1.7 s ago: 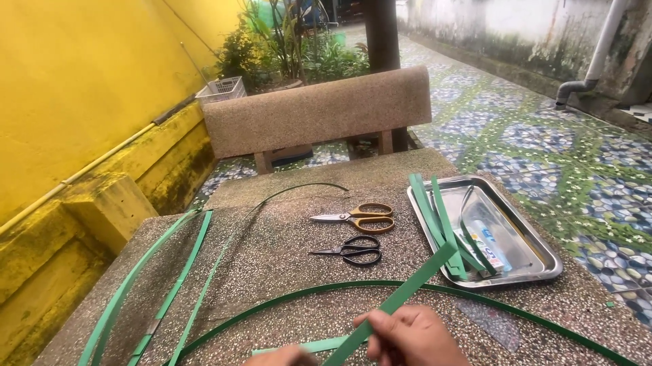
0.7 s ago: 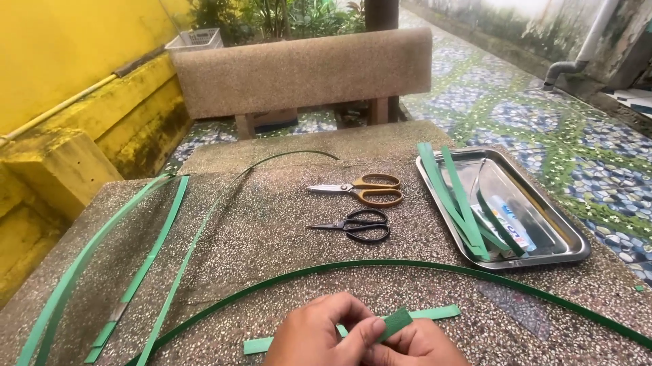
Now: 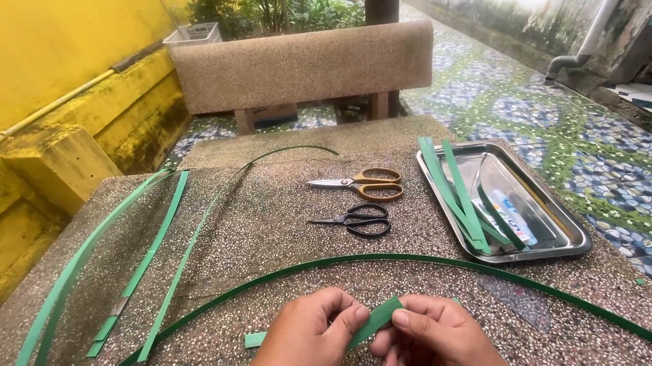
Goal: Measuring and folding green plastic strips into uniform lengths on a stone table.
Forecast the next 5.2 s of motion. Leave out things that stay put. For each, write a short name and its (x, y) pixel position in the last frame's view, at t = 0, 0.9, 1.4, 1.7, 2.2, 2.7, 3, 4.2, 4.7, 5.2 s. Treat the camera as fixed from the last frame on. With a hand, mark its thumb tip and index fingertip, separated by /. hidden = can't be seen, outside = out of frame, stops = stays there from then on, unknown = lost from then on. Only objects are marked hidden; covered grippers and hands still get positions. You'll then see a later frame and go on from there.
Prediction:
green plastic strip: (375, 319) (374, 322) (386, 311) (387, 309) (387, 308) (388, 306) (398, 297) (432, 275) (433, 272) (441, 263)
left hand: (363, 314)/(360, 327) (360, 316)/(358, 331) (360, 326)/(351, 350) (363, 325)/(358, 342) (367, 325)/(359, 342) (367, 324)/(362, 340) (362, 331)/(357, 344) (360, 331)/(362, 345) (364, 328)/(367, 346) (361, 330)/(360, 348)
right hand: (394, 316)/(380, 327) (391, 321)/(380, 329) (401, 296)/(396, 305) (398, 295)/(381, 295) (407, 286)/(407, 300) (409, 283)/(406, 298) (405, 289)/(395, 292) (389, 308)/(381, 316) (387, 304)/(389, 315) (411, 281)/(414, 293)

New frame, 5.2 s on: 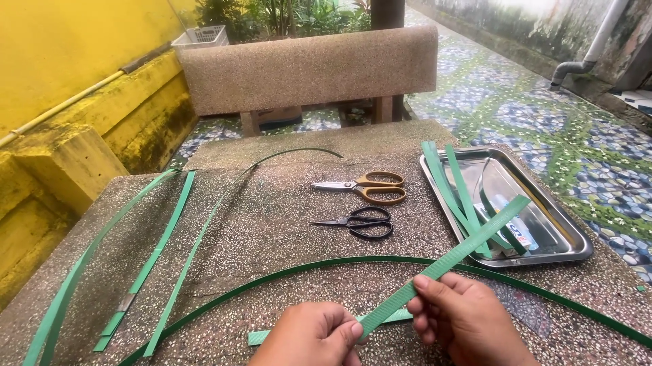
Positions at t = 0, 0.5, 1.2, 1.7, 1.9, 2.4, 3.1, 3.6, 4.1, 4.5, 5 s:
green plastic strip: (442, 265) (458, 256) (478, 243) (487, 233) (495, 233) (484, 228) (483, 235) (495, 223) (491, 223) (492, 224) (496, 227)
left hand: (362, 329)/(361, 347) (365, 330)/(364, 347) (365, 328)/(368, 345) (367, 329)/(371, 345) (370, 329)/(372, 347) (367, 329)/(369, 344) (374, 331)/(373, 347) stops
right hand: (413, 283)/(416, 294) (401, 294)/(405, 307) (406, 292)/(409, 304) (413, 287)/(419, 298) (390, 308)/(394, 318) (418, 282)/(421, 292) (389, 313)/(388, 321) (397, 310)/(396, 319) (409, 296)/(409, 303) (413, 295)/(408, 299) (391, 313)/(388, 320)

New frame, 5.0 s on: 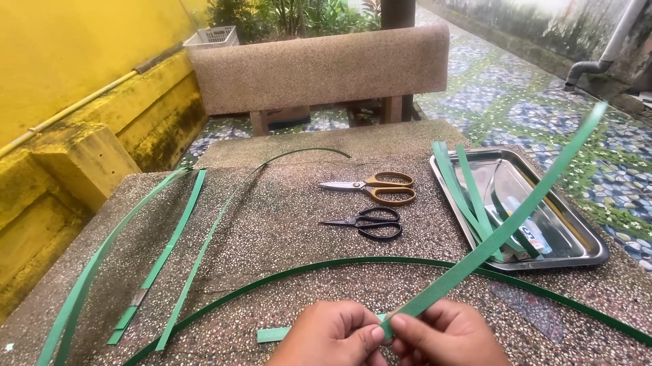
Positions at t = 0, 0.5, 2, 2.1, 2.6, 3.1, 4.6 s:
green plastic strip: (507, 229) (510, 223) (514, 208) (522, 205) (516, 227) (514, 240) (350, 195)
left hand: (383, 331)/(384, 346) (382, 329)/(383, 343) (384, 331)/(386, 342) (381, 332)/(384, 343) (380, 332)/(382, 340) (352, 336)/(373, 328) (409, 326)/(419, 318)
right hand: (398, 314)/(395, 321) (403, 309)/(400, 314) (420, 289)/(419, 298) (416, 295)/(412, 298) (432, 281)/(426, 285) (456, 267)/(443, 264) (386, 333)/(382, 334)

